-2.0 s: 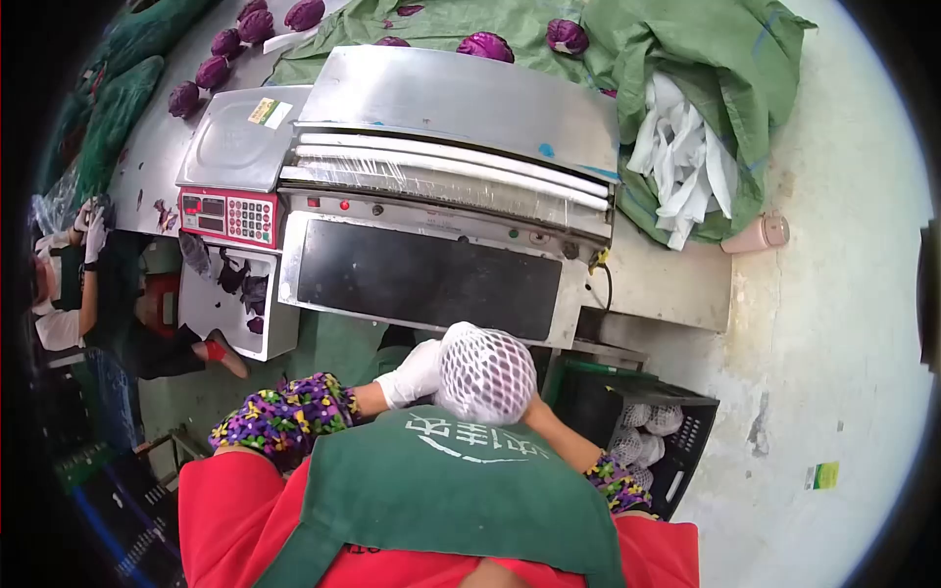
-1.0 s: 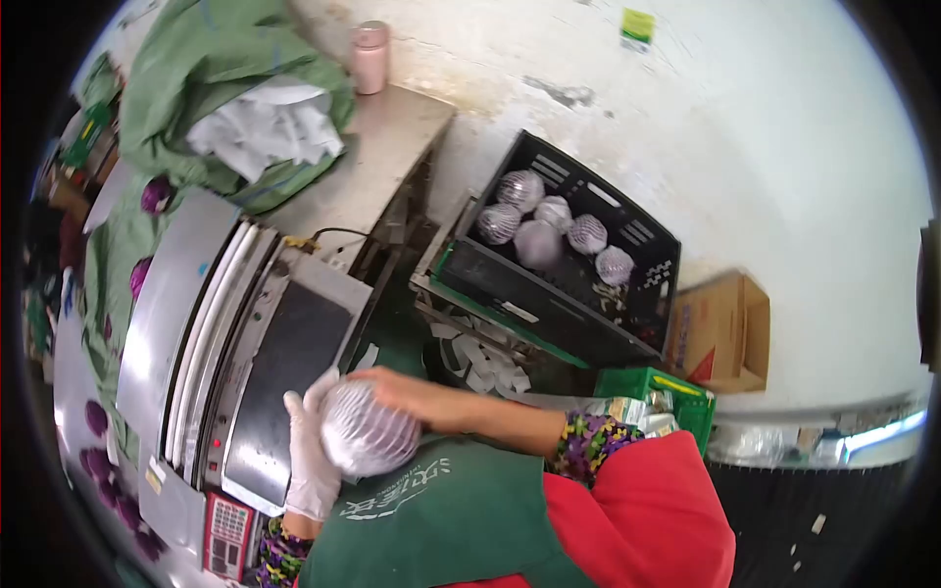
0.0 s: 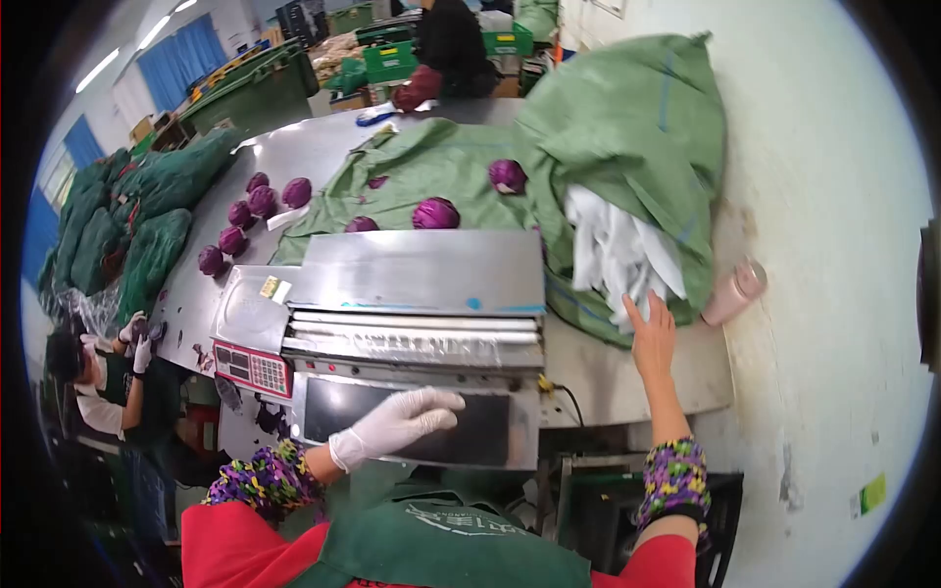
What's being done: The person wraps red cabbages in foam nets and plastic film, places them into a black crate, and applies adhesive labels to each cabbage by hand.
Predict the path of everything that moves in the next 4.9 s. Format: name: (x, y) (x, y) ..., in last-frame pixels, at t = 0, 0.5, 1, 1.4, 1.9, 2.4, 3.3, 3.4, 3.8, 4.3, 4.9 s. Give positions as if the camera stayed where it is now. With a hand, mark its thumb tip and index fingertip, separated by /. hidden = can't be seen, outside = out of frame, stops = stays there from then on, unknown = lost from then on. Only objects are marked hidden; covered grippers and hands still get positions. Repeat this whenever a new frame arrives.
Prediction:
red cabbage: (435, 216) (435, 216) (343, 177) (242, 281) (238, 294) (238, 294) (261, 312) (243, 328) (271, 404) (409, 271) (393, 270)
white foam net sleeve: hidden (587, 265) (557, 320) (415, 334) (333, 394) (259, 415) (254, 305) (236, 322) (266, 397) (407, 276) (393, 273)
left hand: (446, 414)/(459, 404) (422, 231)/(449, 199) (342, 174)/(337, 156) (254, 290)/(216, 277) (276, 338)/(278, 318) (223, 339)/(221, 341) (226, 305)/(233, 303) (230, 319)/(244, 315) (228, 345)/(241, 339) (379, 233)/(395, 240) (307, 328)/(325, 317)
right hand: (645, 327)/(635, 300) (606, 258)/(607, 249) (604, 224)/(595, 222) (410, 268)/(411, 273) (302, 349)/(311, 354) (225, 345)/(234, 348) (279, 285)/(281, 289) (233, 293)/(234, 299) (286, 363)/(292, 363) (432, 243)/(422, 246) (476, 345)/(466, 342)

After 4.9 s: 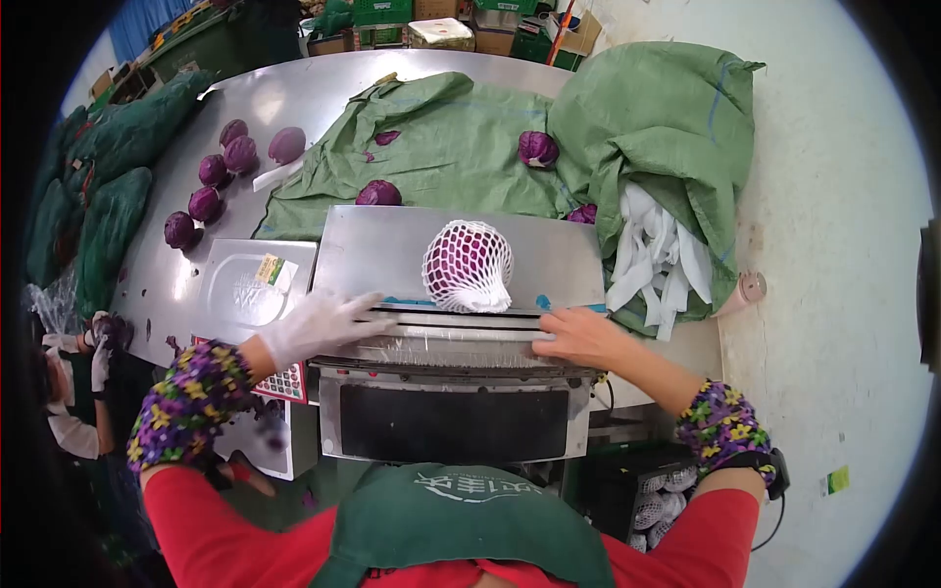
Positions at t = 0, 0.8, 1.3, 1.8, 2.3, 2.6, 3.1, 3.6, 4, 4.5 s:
red cabbage: (468, 265) (473, 281) (479, 433) (506, 462) (514, 442) (509, 496) (473, 494) (517, 320) (473, 260) (472, 269)
white foam net sleeve: (468, 269) (475, 278) (479, 433) (506, 461) (514, 442) (510, 493) (474, 491) (517, 320) (473, 260) (472, 269)
clear plastic film: (463, 343) (469, 323) (438, 394) (470, 443) hidden hidden hidden hidden (456, 351) (456, 351)
left hand: (352, 335)/(379, 322) (459, 276)/(452, 236) (446, 423)/(464, 434) (385, 451)/(402, 462) (500, 460)/(491, 455) (491, 461)/(485, 456) (449, 444)/(491, 463) (405, 298)/(448, 287) (440, 206)/(454, 205) (435, 243)/(431, 224)
right hand: (555, 349)/(545, 346) (500, 325)/(497, 254) (508, 453)/(503, 441) (587, 424)/(582, 432) (534, 424)/(530, 432) (516, 448)/(513, 452) (501, 446)/(485, 442) (583, 315)/(538, 288) (518, 229)/(512, 211) (521, 240)/(513, 233)

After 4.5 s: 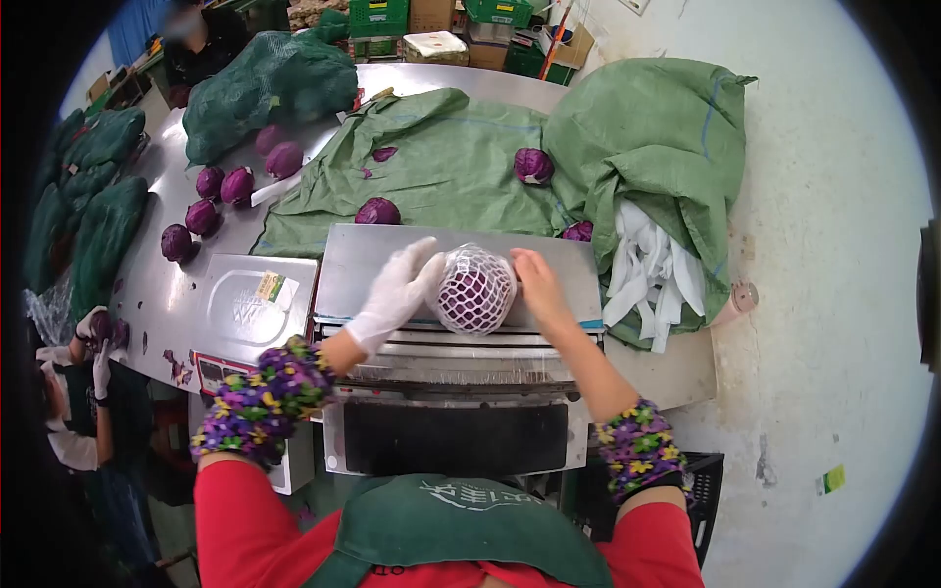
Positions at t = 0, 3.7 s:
red cabbage: (472, 290) (470, 573)
white foam net sleeve: (472, 290) (470, 573)
left hand: (437, 265)/(432, 245) (493, 529)/(504, 547)
right hand: (520, 261)/(512, 254) (473, 539)/(465, 527)

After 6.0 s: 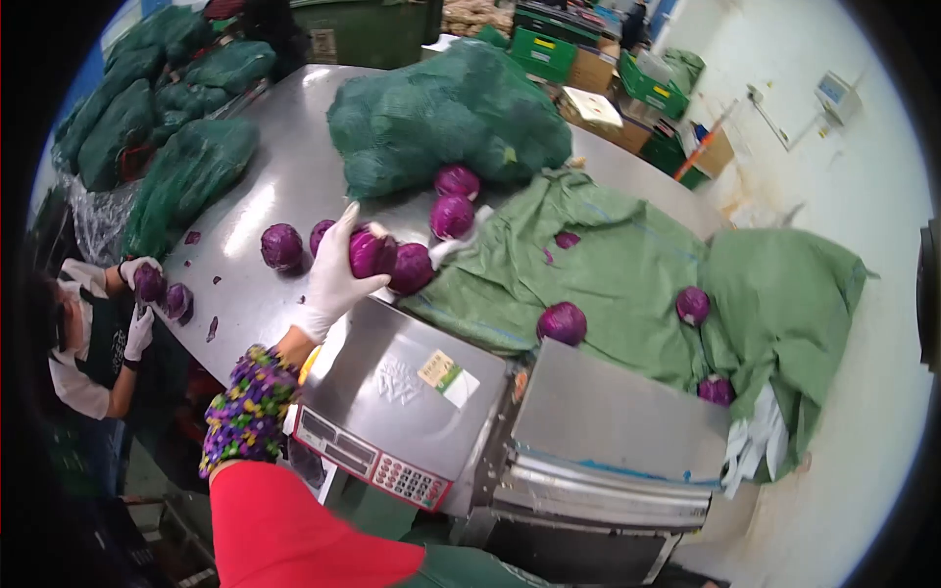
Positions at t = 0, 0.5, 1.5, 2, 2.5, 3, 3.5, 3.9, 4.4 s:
red cabbage: hidden (382, 340) (390, 350) (390, 350) (399, 344) (387, 470) (573, 575) (680, 454) (679, 461)
white foam net sleeve: hidden (743, 475) (649, 584) (524, 547) (382, 327) (392, 462) (576, 575) (678, 461) (679, 461)

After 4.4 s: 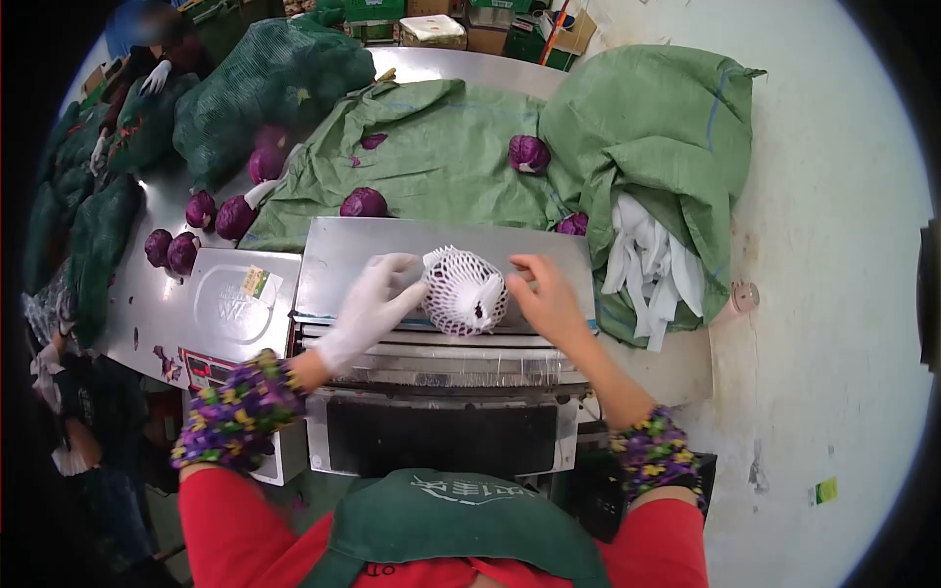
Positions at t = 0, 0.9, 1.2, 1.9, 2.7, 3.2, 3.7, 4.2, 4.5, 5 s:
red cabbage: (465, 291) (462, 297) (481, 285) (476, 457) (509, 493) (435, 534) (421, 559) (642, 554) (632, 515) hidden
white foam net sleeve: (465, 291) (465, 296) (481, 285) (476, 457) (509, 493) (435, 534) (421, 559) (642, 554) (632, 515) hidden
clear plastic film: (456, 366) (445, 268) (467, 318) (437, 424) (447, 365) stops
left hand: (417, 288)/(415, 268) (430, 323)/(425, 233) (467, 293)/(450, 269) (421, 467)/(420, 459) (500, 499)/(505, 489) (419, 465)/(447, 504) (425, 518)/(441, 532) (600, 550)/(594, 549) (539, 528)/(539, 520) (229, 299)/(220, 282)
right hand: (512, 286)/(512, 272) (563, 274)/(553, 250) (503, 342)/(498, 291) (514, 472)/(497, 473) (514, 491)/(508, 481) (478, 495)/(481, 493) (453, 515)/(444, 500) (657, 562)/(660, 550) (600, 521)/(613, 515) (653, 486)/(655, 487)

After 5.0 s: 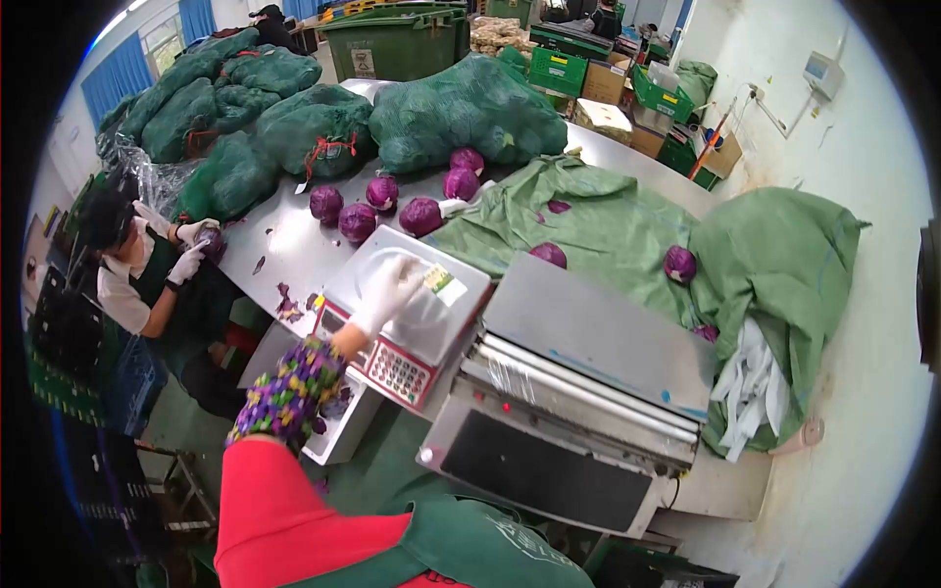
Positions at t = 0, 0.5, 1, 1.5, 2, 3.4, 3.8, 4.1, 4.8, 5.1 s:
red cabbage: (421, 216) (424, 210) (416, 268) (411, 269) (387, 295) (393, 260) (354, 303) (367, 388) (644, 355) (639, 356)
white foam net sleeve: hidden hidden (737, 399) (747, 363) (620, 471) (414, 256) (396, 318) (401, 398) (631, 356) (630, 361)
left hand: (420, 281)/(415, 262) (435, 213)/(427, 194) (401, 284)/(417, 232) (407, 271)/(394, 223) (602, 430)/(596, 412) (368, 263)/(387, 275) (328, 272)/(368, 276) (349, 317)/(370, 319) (630, 314)/(632, 315) (617, 328)/(607, 309)
right hand: (679, 586)/(679, 587) (715, 565)/(715, 566) (738, 422)/(739, 415) (750, 369)/(760, 359) (594, 447)/(610, 435) (420, 230)/(427, 247) (426, 286)/(422, 284) (460, 342)/(449, 345) (674, 330)/(659, 325) (672, 350)/(667, 346)

